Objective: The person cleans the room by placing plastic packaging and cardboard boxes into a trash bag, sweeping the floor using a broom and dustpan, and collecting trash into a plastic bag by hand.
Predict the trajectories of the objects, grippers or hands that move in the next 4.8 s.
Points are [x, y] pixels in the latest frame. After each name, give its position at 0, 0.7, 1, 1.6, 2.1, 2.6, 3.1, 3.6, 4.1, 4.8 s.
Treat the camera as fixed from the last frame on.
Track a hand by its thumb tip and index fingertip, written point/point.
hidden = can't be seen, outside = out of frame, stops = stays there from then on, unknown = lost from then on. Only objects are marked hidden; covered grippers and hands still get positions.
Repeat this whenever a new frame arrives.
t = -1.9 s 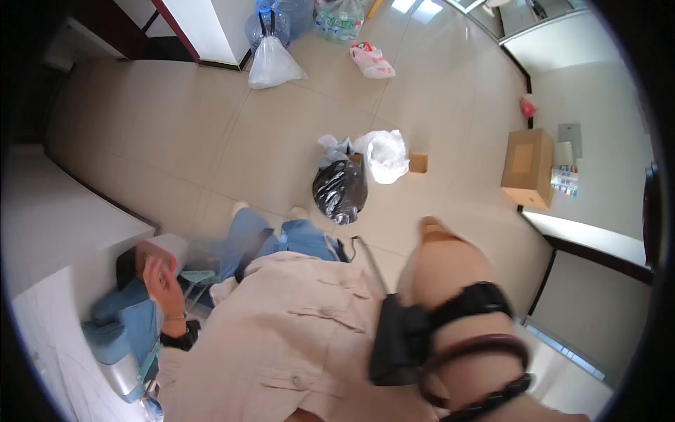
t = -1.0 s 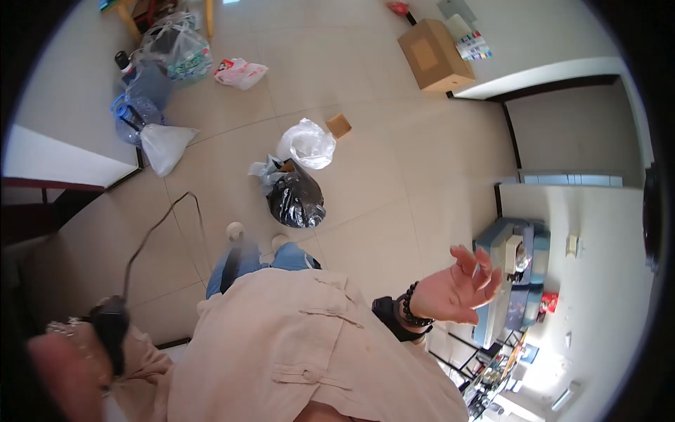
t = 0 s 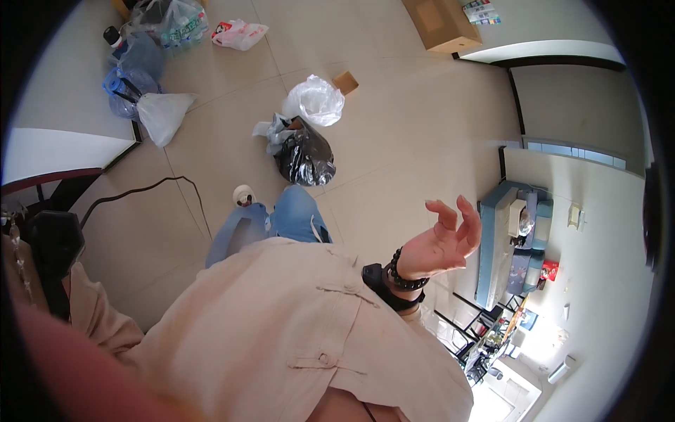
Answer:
white plastic bag: [315, 101] [315, 101] [315, 101] [318, 103] [357, 81] [335, 126] [350, 153] [336, 166] [311, 188] [325, 244]
black trash bag: [305, 155] [305, 155] [305, 155] [305, 155] [305, 155] [305, 155] [305, 155] [305, 155] [305, 155] [322, 158]
right hand: [469, 271]/[470, 208] [470, 156]/[448, 144] [423, 157]/[410, 157] [327, 178]/[323, 178] [349, 139]/[357, 137] [300, 154]/[296, 140] [340, 180]/[356, 176] [326, 201]/[322, 195] [301, 222]/[297, 219] [314, 270]/[307, 266]

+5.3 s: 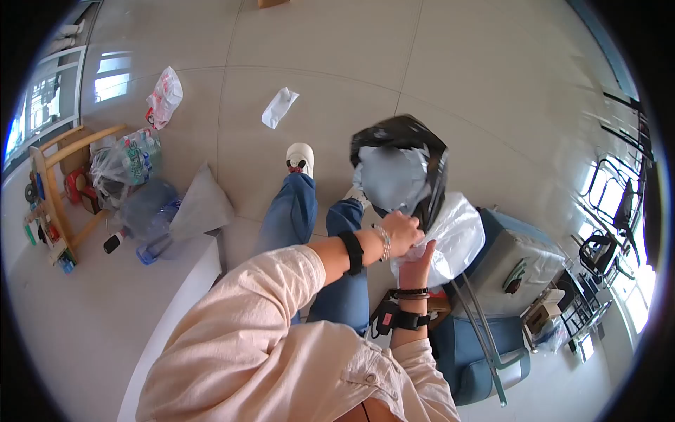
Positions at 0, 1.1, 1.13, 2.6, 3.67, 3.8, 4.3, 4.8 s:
white plastic bag: [454, 237] [433, 221] [431, 220] [393, 240] [392, 273] [383, 284] [351, 317] [366, 315]
black trash bag: [399, 169] [367, 167] [365, 167] [366, 175] [366, 229] [360, 244] [343, 266] [357, 271]
white paper piece: [280, 108] [312, 109] [316, 113] hidden hidden hidden hidden hidden
left hand: [410, 240]/[415, 238] [288, 125]/[289, 125] [294, 134]/[296, 133] [410, 280]/[404, 267] [386, 323]/[393, 308] [373, 323]/[379, 307] [363, 339]/[366, 321] [360, 323]/[364, 307]
right hand: [431, 238]/[414, 235] [382, 188]/[383, 187] [380, 189]/[381, 188] [409, 293]/[406, 283] [394, 338]/[389, 334] [387, 342]/[382, 336] [363, 361]/[358, 357] [396, 361]/[394, 358]

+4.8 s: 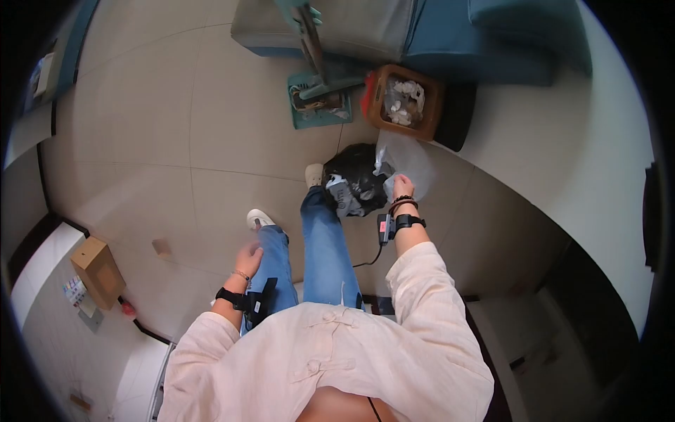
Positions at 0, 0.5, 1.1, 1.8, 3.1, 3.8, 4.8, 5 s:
teal broom: [329, 88] [322, 92] [313, 107] [276, 143] [180, 240] [211, 245] [216, 201] [214, 158]
teal long-handled dustpan: [320, 101] [320, 101] [315, 118] [292, 140] [243, 226] [262, 239] [269, 245] [274, 249]
left hand: [260, 249]/[258, 241] [233, 249]/[231, 240] [224, 179]/[214, 137] [281, 216]/[270, 219] [253, 323]/[260, 329] [275, 319]/[286, 319] [287, 334]/[298, 332] [282, 334]/[292, 334]
right hand: [395, 175]/[398, 173] [344, 19]/[310, 22] [279, 144]/[270, 146] [276, 219]/[274, 228] [175, 265]/[181, 256] [176, 251]/[182, 244] [247, 151]/[244, 149] [236, 161]/[246, 159]

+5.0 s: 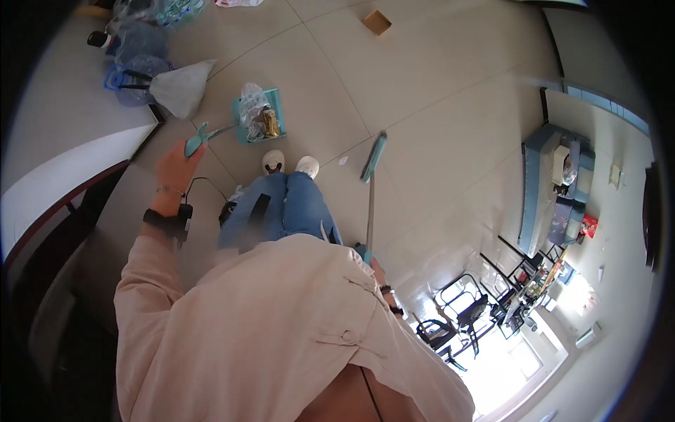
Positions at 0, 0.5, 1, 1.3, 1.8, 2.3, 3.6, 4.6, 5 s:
teal broom: [373, 157] [298, 106] [299, 59] [267, 86] [255, 114] [248, 110] [278, 158] [313, 256] [343, 222]
teal long-handled dustpan: [259, 116] [242, 115] [227, 109] [233, 95] [231, 146] [283, 240] [329, 309] [384, 301] [379, 305]
left hand: [204, 147]/[188, 151] [198, 148]/[183, 156] [198, 158]/[190, 169] [216, 157]/[209, 172] [258, 184]/[256, 198] [327, 276]/[331, 284] [426, 334]/[431, 331] [453, 286]/[463, 283] [447, 292]/[457, 290]
right hand: [374, 250]/[367, 254] [329, 201]/[327, 213] [366, 145]/[363, 148] [364, 95]/[363, 103] [368, 78]/[366, 84] [362, 113]/[375, 117] [317, 134]/[324, 130] [345, 333]/[348, 334] [357, 356]/[366, 354]

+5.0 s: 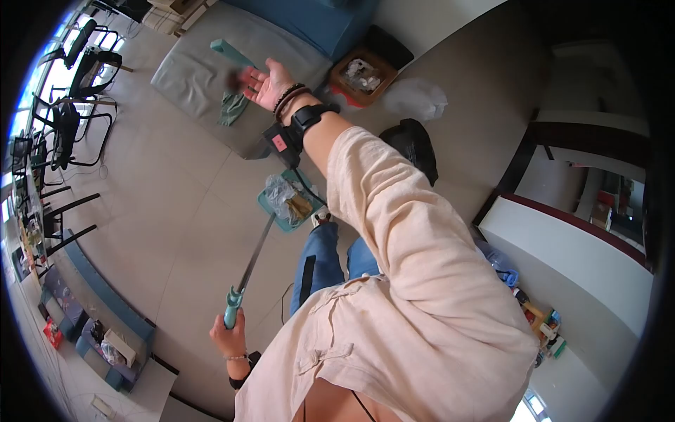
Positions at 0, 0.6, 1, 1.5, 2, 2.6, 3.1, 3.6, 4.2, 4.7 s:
teal broom: [301, 184] [315, 120] stops
teal long-handled dustpan: [289, 200] [316, 176] [386, 155] [439, 146] [462, 141] [457, 189] [426, 181] [428, 177] [452, 196] [431, 199]
crumpled clear plastic and gold wrapper: [285, 198] [285, 198] [285, 198] [285, 198] [285, 198] [285, 198] [420, 181] [418, 172] [396, 96] [394, 104]
left hand: [238, 310]/[229, 322] [268, 276]/[256, 290] [390, 288]/[386, 290] [510, 272]/[502, 270] [550, 276]/[549, 260] [458, 211]/[457, 204] [445, 181]/[465, 171] [448, 167]/[448, 166] [436, 96]/[436, 92] [428, 88]/[435, 85]
right hand: [270, 59]/[251, 69] [401, 190]/[395, 193] [394, 244]/[401, 212] [456, 204]/[462, 201] [505, 198]/[502, 195] [519, 276]/[522, 274] [526, 287]/[521, 288] [524, 310]/[528, 304] [515, 277]/[516, 274] [474, 233]/[476, 233]

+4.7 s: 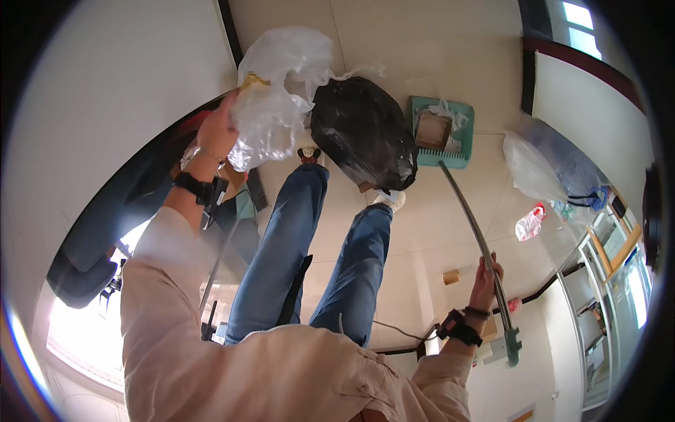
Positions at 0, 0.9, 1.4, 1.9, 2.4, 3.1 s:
white plastic bag: [289, 57] [297, 55] [285, 62] [317, 91] [328, 237] [336, 237]
crumpled clear plastic and gold wrapper: [266, 121] [296, 88] [299, 87] [301, 115] [306, 205] [306, 205]
left hand: [233, 124]/[235, 95] [275, 78]/[268, 55] [282, 77]/[276, 74] [281, 102]/[280, 99] [334, 250]/[329, 231] [286, 234]/[279, 221]
right hand: [486, 268]/[491, 262] [361, 170]/[372, 161] [298, 91]/[301, 91] [335, 135]/[323, 127] [365, 286]/[353, 279] [371, 264]/[370, 260]

